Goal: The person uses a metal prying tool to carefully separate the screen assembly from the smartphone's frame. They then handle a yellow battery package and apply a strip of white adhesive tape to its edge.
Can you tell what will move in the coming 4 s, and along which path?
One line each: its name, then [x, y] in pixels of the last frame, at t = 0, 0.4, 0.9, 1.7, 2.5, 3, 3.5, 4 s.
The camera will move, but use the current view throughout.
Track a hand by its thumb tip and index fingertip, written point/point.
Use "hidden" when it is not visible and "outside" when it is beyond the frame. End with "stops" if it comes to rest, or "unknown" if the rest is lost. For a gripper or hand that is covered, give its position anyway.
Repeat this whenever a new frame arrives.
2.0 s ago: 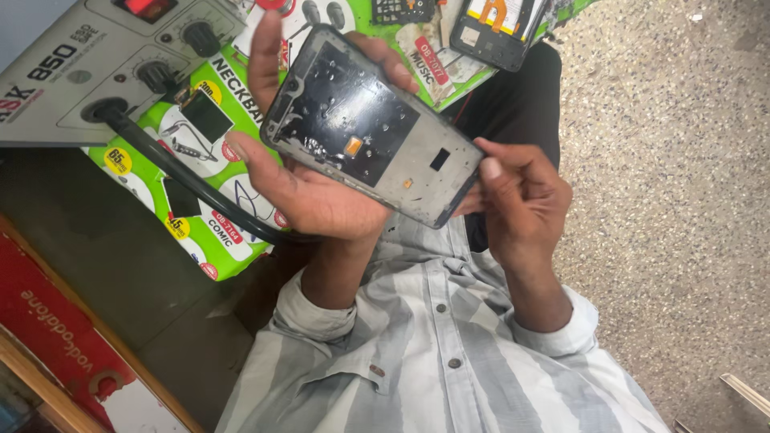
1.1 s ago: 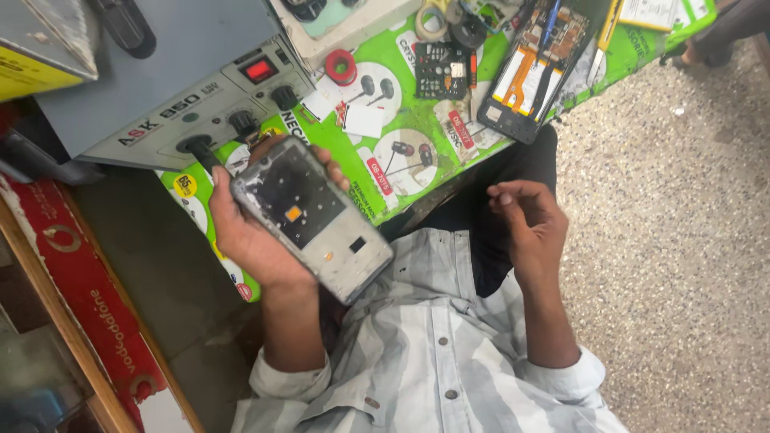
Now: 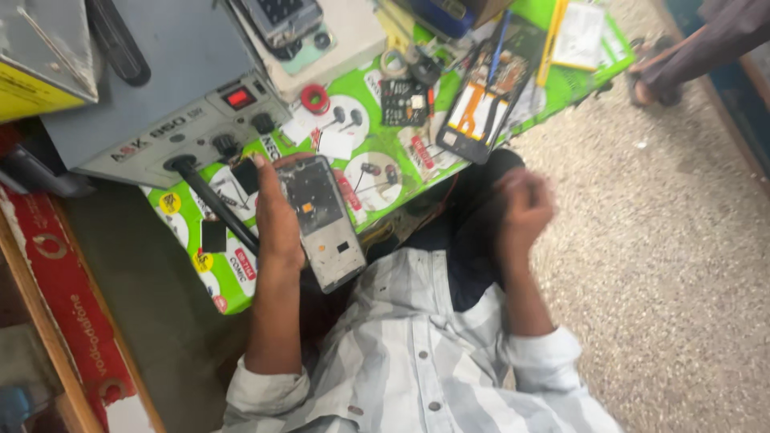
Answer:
grey smartphone frame: [320, 223] [324, 222] [329, 222] [338, 214] [350, 148] [352, 138] [389, 65] [389, 65]
yellow Meetoo envelope: hidden hidden hidden hidden [567, 222] [532, 140] [349, 108] [120, 119]
left hand: [257, 160]/[311, 161] [260, 160]/[305, 157] [271, 157]/[309, 157] [285, 144]/[322, 144] [333, 87]/[307, 65] [407, 162]/[378, 89] [403, 109]/outside [261, 138]/[182, 38]
right hand: [508, 178]/[507, 181] [370, 187]/[365, 162] [362, 196]/[358, 176] [428, 197]/[411, 181] [617, 238]/[656, 224] [588, 122]/[573, 98] [440, 83]/[410, 66] [520, 61]/[505, 61]

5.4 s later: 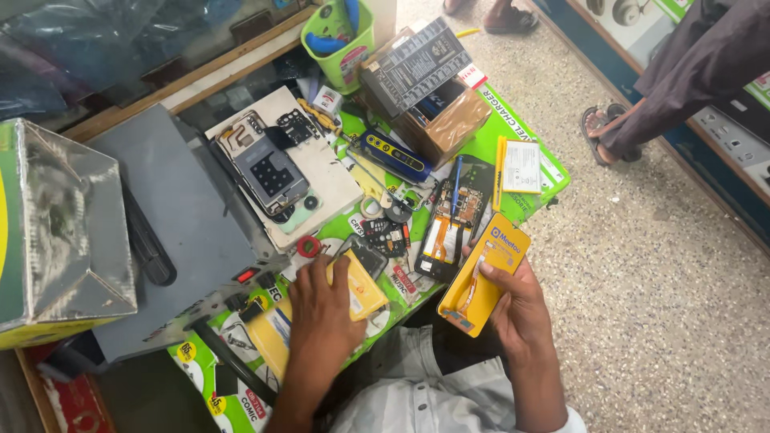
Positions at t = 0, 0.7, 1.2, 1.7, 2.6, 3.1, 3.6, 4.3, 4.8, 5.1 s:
grey smartphone frame: [365, 256] [369, 253] [353, 257] [364, 254] [354, 216] [354, 216] [354, 216] [347, 230] [349, 221] [358, 210]
yellow Meetoo envelope: [315, 315] [346, 277] [344, 330] [349, 313] [337, 347] [310, 343] [273, 371] stops
yellow-backed phone screen with flex cable: [485, 274] [488, 273] [501, 268] [512, 273] [490, 289] [372, 311] [349, 321] [342, 340] [342, 332] [359, 327]
left hand: [362, 316]/[345, 254] [341, 304]/[350, 253] [344, 273]/[323, 245] [348, 252]/[334, 259] [356, 310]/[333, 274] [318, 310]/[303, 289] outside outside [351, 413]/[316, 332] [352, 401]/[323, 325]
right hand: [486, 270]/[494, 237] [493, 268]/[498, 238] [510, 265]/[517, 237] [520, 268]/[528, 244] [499, 286]/[517, 248] [380, 305]/[403, 269] [383, 328]/[392, 280] [362, 264]/[332, 247] [364, 260]/[349, 246] [370, 245]/[355, 230]

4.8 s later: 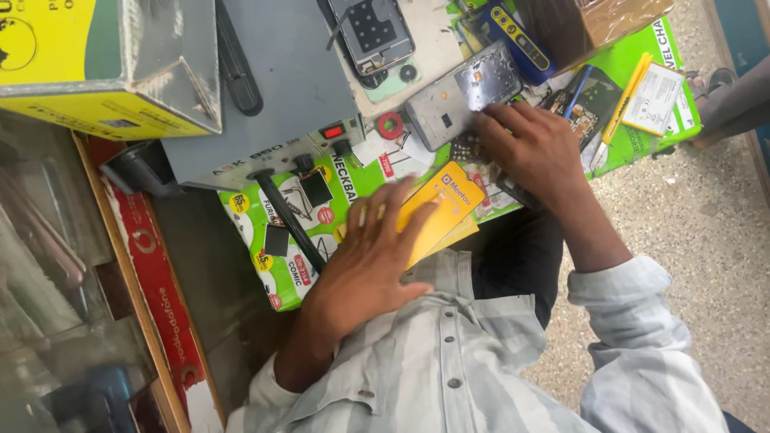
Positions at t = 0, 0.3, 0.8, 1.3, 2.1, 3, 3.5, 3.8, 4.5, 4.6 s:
grey smartphone frame: [463, 95] [480, 85] [465, 71] [451, 57] stops
yellow-backed phone screen with flex cable: [433, 212] [441, 214] [443, 210] [444, 209] [473, 235] [525, 284] [532, 273] [544, 273] stops
left hand: [435, 292]/[435, 201] [423, 280]/[423, 197] [415, 263]/[405, 187] [414, 259]/[408, 190] [471, 187]/[468, 158] [561, 251]/[581, 234] [569, 260]/[587, 236] [568, 264]/[587, 239] [572, 267]/[584, 247] [572, 269]/[583, 249]
right hand: [486, 144]/[480, 121] [506, 128]/[501, 102] unknown

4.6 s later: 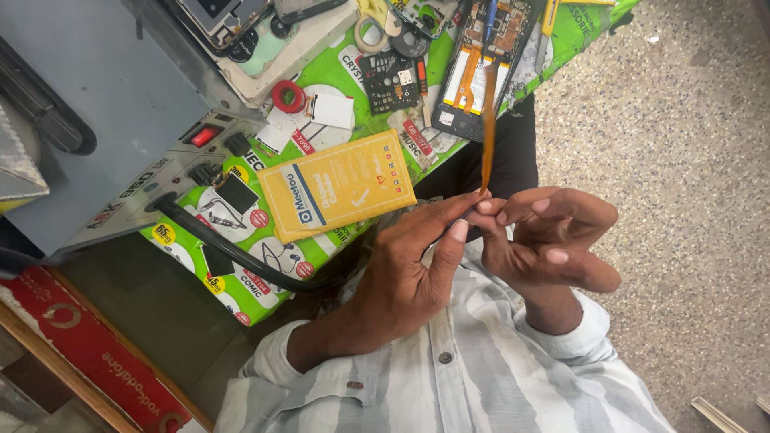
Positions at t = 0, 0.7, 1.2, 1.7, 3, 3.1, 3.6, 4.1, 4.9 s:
yellow-backed phone screen with flex cable: [464, 229] [461, 225] [464, 227] [448, 232] [449, 258] stops
left hand: [463, 229]/[476, 199] [455, 223]/[473, 194] [465, 228]/[480, 197] [461, 224]/[478, 190] [449, 231]/[477, 169] [451, 234]/[480, 172] [451, 240]/[489, 196] [454, 241]/[493, 201] [467, 214]/[496, 206]
right hand: [476, 203]/[559, 245] [472, 207]/[564, 244] [478, 205]/[558, 250] [475, 206]/[561, 244] [480, 223]/[543, 205] [484, 221]/[545, 218] [478, 229]/[524, 235] [480, 243]/[511, 249] [489, 266]/[481, 230]

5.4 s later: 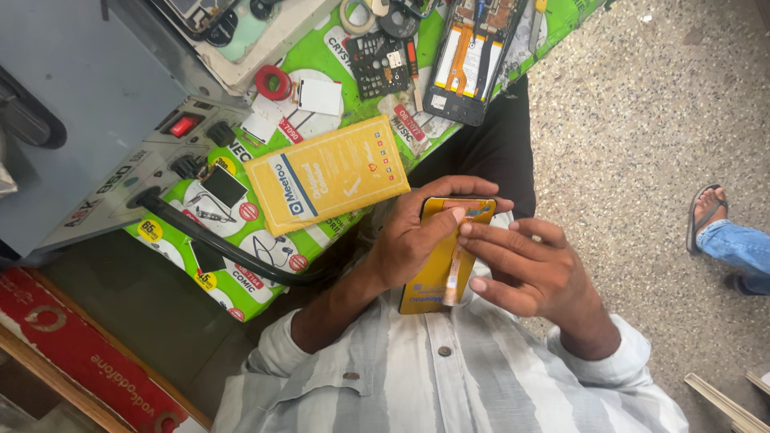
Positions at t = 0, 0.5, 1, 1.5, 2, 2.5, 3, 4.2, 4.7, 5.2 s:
yellow-backed phone screen with flex cable: [442, 256] [426, 248] [327, 172] stops
white tape roll: [357, 14] [357, 14] [357, 14] [351, 16] [415, 191] [433, 175] [425, 173] [429, 177] [415, 185] [395, 203]
left hand: [458, 213]/[489, 186] [436, 207]/[408, 119] [301, 176]/[282, 133] [306, 179]/[305, 155] [392, 198]/[389, 169] [429, 199]/[419, 177] [427, 202]/[417, 179] [426, 206]/[420, 180] [444, 204]/[412, 191] [423, 200]/[417, 187]
right hand: [473, 269]/[476, 272] [456, 208]/[464, 169] [370, 180]/[382, 153] [349, 44]/[356, 30] [439, 183]/[425, 182] [453, 186]/[456, 164] [468, 177]/[460, 158] [456, 177]/[455, 169] [470, 190]/[469, 191] [488, 178]/[479, 176]

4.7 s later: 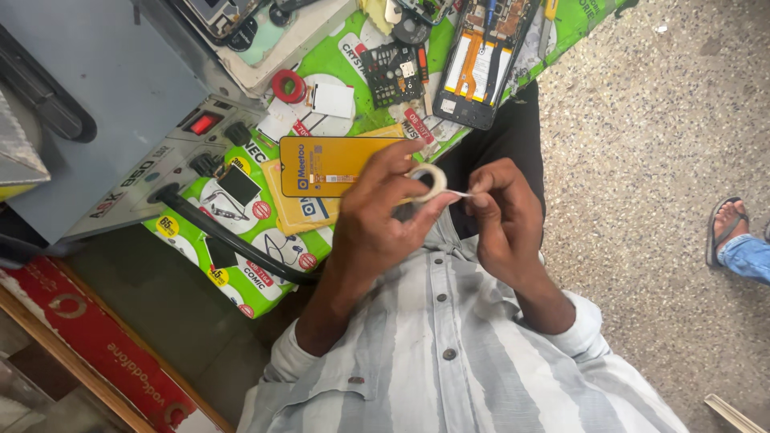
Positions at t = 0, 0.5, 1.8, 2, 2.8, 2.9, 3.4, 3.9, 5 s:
yellow Meetoo envelope: [325, 204] [325, 204] [325, 204] [325, 204] [325, 204] [325, 204] [325, 204] [325, 204] [368, 113]
yellow-backed phone screen with flex cable: [345, 167] [345, 167] [345, 167] [345, 167] [345, 167] [345, 167] [345, 167] [353, 161] [375, 169]
white tape roll: [426, 183] [406, 200] [348, 83] [297, 101] stops
strip of white tape: [458, 194] [462, 187] [520, 147] [483, 155] [452, 169] [451, 169] [456, 197] [492, 174] [432, 134]
left hand: [453, 200]/[423, 188] [433, 197]/[428, 184] [399, 117]/[383, 90] [439, 156]/[439, 159] [446, 167]/[444, 160] [444, 171]/[444, 163] [450, 197]/[435, 158] [389, 212]/[371, 130] [407, 191]/[369, 128]
right hand: [479, 188]/[478, 190] [496, 177]/[488, 175] [511, 170]/[522, 177] [484, 187]/[478, 184] [468, 170]/[464, 158] [460, 175]/[458, 162] [461, 196]/[462, 192] [502, 174]/[496, 172] [442, 137]/[441, 137]

